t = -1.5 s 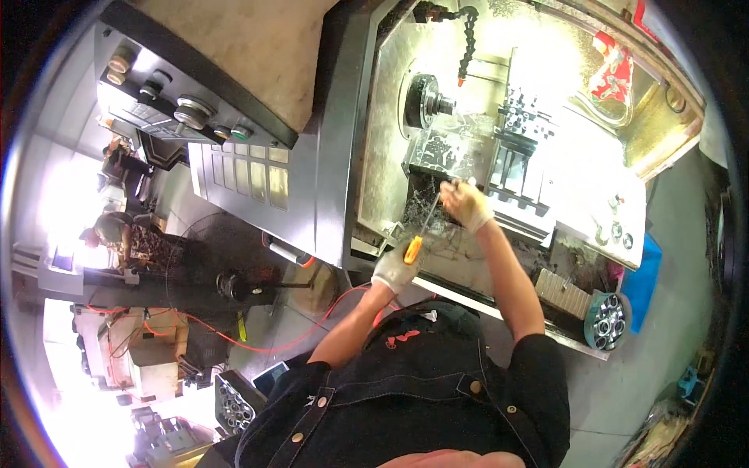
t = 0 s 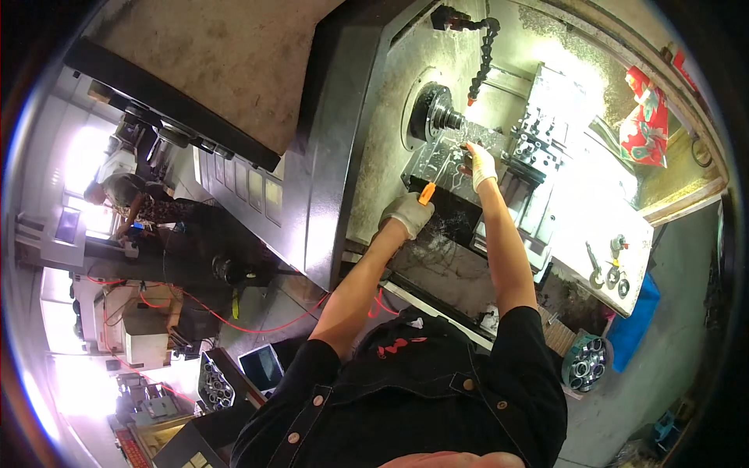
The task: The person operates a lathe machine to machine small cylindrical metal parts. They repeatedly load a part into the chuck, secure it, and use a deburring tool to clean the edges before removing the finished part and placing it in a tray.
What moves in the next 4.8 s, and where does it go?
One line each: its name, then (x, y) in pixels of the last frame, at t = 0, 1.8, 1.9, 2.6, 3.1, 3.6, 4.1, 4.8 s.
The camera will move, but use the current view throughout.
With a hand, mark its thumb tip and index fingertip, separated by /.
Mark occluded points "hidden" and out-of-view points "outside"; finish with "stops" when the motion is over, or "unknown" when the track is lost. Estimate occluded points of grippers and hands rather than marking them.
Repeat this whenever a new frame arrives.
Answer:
orange-handled deburring tool: (433, 183) (428, 190) (429, 189) (420, 213) (337, 308) (259, 187) (251, 192) (402, 284)
small metal ring: (468, 146) (470, 121) (470, 121) (463, 119) (450, 121) stops
small metal ring: (456, 121) (467, 145) (468, 144) hidden hidden hidden hidden (454, 288)
left hand: (427, 205)/(419, 205) (423, 210)/(414, 209) (423, 210)/(414, 208) (419, 232)/(410, 227) (350, 302)/(350, 291) (245, 198)/(243, 174) (243, 201)/(245, 175) (390, 305)/(387, 296)
right hand: (467, 142)/(468, 144) (468, 127)/(469, 120) (469, 127)/(470, 121) (460, 130)/(470, 114) (461, 123)/(465, 119) (467, 119)/(471, 118) (463, 120)/(466, 120) (455, 268)/(452, 262)

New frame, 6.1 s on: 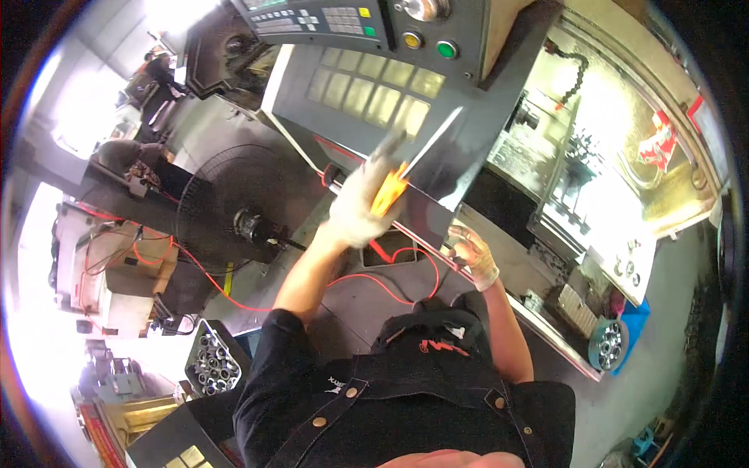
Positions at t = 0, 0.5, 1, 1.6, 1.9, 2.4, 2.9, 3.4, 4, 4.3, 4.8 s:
orange-handled deburring tool: (406, 172) (464, 95) (404, 189) (478, 294) (491, 305) (499, 300) (503, 328) (475, 388) (385, 428) (346, 423) (328, 430)
gray sliding lathe door with window: (380, 126) (379, 114) (423, 139) (535, 191) (562, 206) (569, 208) (556, 205) stops
small metal ring: (455, 250) hidden hidden (545, 336) (582, 363) (599, 353) hidden hidden hidden hidden hidden
left hand: (402, 196)/(406, 172) (446, 110)/(452, 87) (428, 221)/(428, 189) (469, 309)/(484, 295) (483, 311)/(498, 303) (486, 309)/(502, 301) (493, 335)/(504, 327) (465, 385)/(478, 380) (384, 415)/(393, 415) (343, 410)/(352, 419) (325, 416)/(334, 421)
right hand: (459, 249)/(452, 233) (435, 223)/(446, 206) (457, 238)/(462, 223) (556, 338)/(557, 327) (590, 372)/(591, 359) (601, 346)/(601, 346) (525, 353)/(529, 348) (473, 372)/(473, 373) (392, 403)/(397, 410) (356, 406)/(360, 411) (330, 398)/(334, 405)

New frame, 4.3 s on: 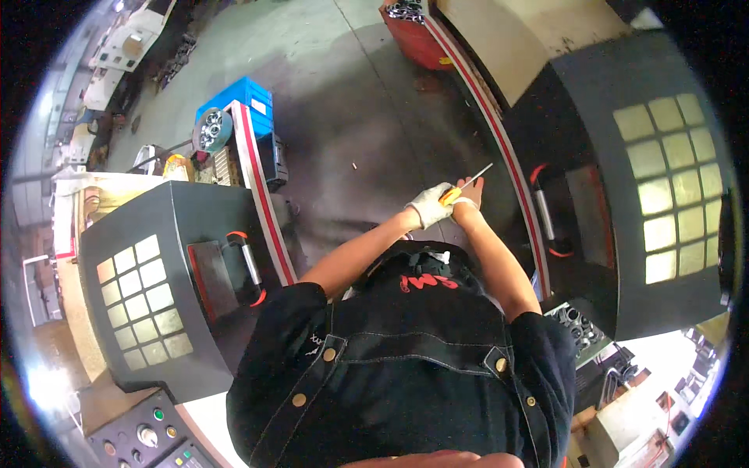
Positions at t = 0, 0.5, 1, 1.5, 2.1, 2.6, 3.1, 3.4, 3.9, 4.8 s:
orange-handled deburring tool: (461, 188) (492, 186) (496, 201) (475, 196) (469, 185) (478, 235) (509, 260) (517, 283) (522, 313) (510, 258)
left hand: (453, 208)/(453, 190) (486, 206)/(482, 193) (479, 211)/(479, 199) (474, 219)/(469, 198) (460, 198)/(460, 185) (468, 241)/(471, 232) (492, 274)/(501, 256) (500, 290)/(508, 280) (511, 311)/(520, 302) (502, 267)/(511, 256)
right hand: (452, 197)/(453, 188) (477, 220)/(480, 208) (466, 217)/(475, 207) (468, 174)/(473, 177) (473, 174)/(475, 178) (497, 198)/(496, 196) (481, 249)/(489, 240) (505, 268)/(500, 250) (512, 263)/(500, 258) (574, 337)/(574, 336)

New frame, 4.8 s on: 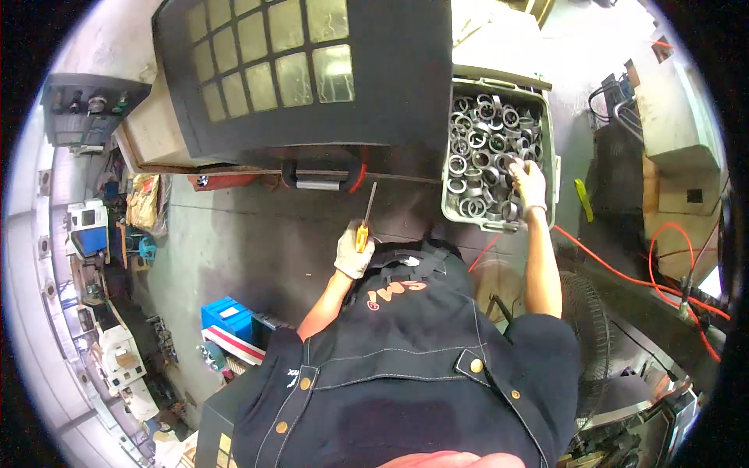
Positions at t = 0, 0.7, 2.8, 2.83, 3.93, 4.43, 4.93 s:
orange-handled deburring tool: (365, 225) (297, 226) (282, 96) (280, 97) (280, 83) (284, 62) (289, 55)
dark sliding lathe door with window: (307, 82) (281, 75) (173, 127) stops
small metal ring: (515, 171) hidden (308, 10) (307, 10) (302, 10) (304, 27) (302, 29)
small metal ring: hidden hidden (293, 23) (293, 23) (292, 24) (303, 37) (307, 41)
left hand: (369, 236)/(364, 223) (304, 238)/(301, 223) (285, 108)/(279, 113) (283, 108)/(277, 114) (281, 96)/(277, 102) (284, 76)/(280, 81) (285, 70)/(279, 74)
right hand: (514, 166)/(515, 165) (474, 121)/(464, 106) (289, 21)/(302, 19) (288, 23)/(300, 20) (288, 21)/(297, 18) (302, 23)/(298, 30) (302, 23)/(302, 30)

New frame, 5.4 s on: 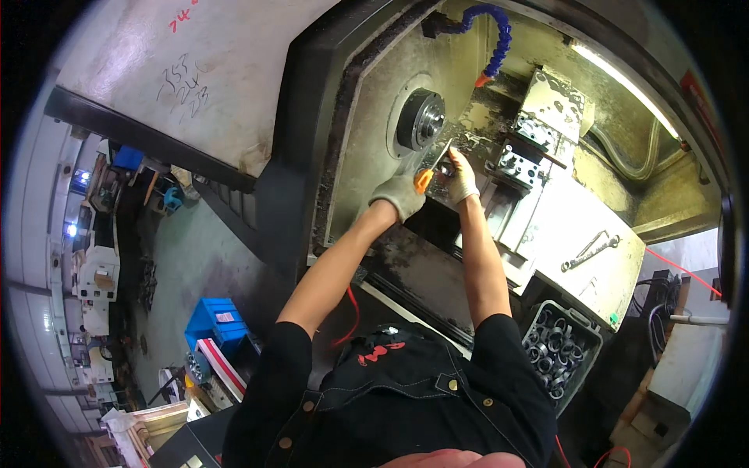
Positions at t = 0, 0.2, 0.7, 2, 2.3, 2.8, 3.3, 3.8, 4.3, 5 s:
orange-handled deburring tool: (431, 171) (465, 150) (497, 114) (417, 185) (408, 200) (384, 245) (380, 265) (296, 324) (241, 243) (234, 202)
small metal ring: (445, 175) (443, 191) (437, 236) (452, 130) (455, 127) (453, 126) (447, 125) stops
small metal ring: (445, 170) (442, 195) (433, 263) (452, 151) (447, 146) hidden hidden hidden hidden hidden
left hand: (421, 190)/(412, 180) (451, 173)/(443, 162) (497, 140)/(496, 136) (407, 208)/(403, 198) (401, 219)/(398, 209) (385, 263)/(378, 249) (382, 282)/(378, 269) (309, 328)/(307, 317) (238, 250)/(232, 232) (238, 210)/(231, 189)
right hand: (453, 149)/(447, 153) (450, 167)/(441, 167) (434, 242)/(428, 248) (456, 129)/(455, 134) (447, 127)/(453, 126) (438, 130)/(451, 119) (438, 130)/(446, 121) (441, 129)/(448, 121) (444, 124)/(446, 126) (444, 129)/(451, 129)

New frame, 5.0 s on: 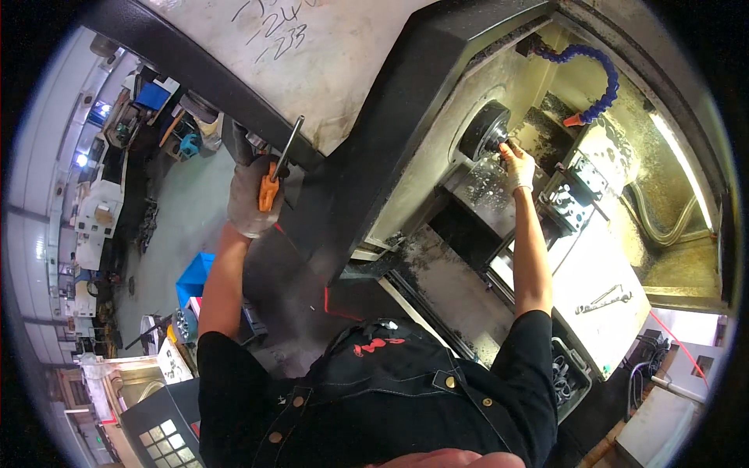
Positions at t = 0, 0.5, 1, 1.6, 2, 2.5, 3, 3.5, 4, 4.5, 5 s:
orange-handled deburring tool: (276, 173) (314, 167) (296, 165) (322, 325) (315, 362) (300, 368) (253, 348) (232, 358) (247, 381) (244, 418) (244, 431)
gray sliding lathe door with window: (173, 428) (173, 428) (173, 428) (173, 428) (173, 428) (173, 428) (173, 428) (173, 428) (165, 434) outside outside
dark sliding lathe door with window: (316, 199) (316, 199) (270, 184) (373, 287) (387, 351) (387, 351) (387, 351) hidden hidden hidden hidden
small metal ring: hidden hidden (359, 286) (390, 342) (406, 370) (287, 316) (239, 298) (211, 323) (215, 365) (223, 408) (234, 449)
left hand: (278, 183)/(276, 157) (307, 189)/(301, 165) (298, 202)/(292, 174) (319, 341)/(318, 330) (321, 376)/(315, 366) (303, 384)/(301, 374) (260, 364)/(256, 353) (239, 363)/(237, 362) (249, 376)/(250, 384) (246, 414)/(244, 419) (244, 428)/(244, 433)
right hand: (499, 145)/(504, 145) (453, 201)/(452, 192) (350, 274)/(358, 268) (438, 349)/(442, 337) (414, 363)/(403, 360) (284, 316)/(282, 302) (231, 290)/(237, 298) (207, 320)/(210, 324) (183, 381)/(189, 386) (204, 406)/(208, 409) (229, 444)/(235, 449)

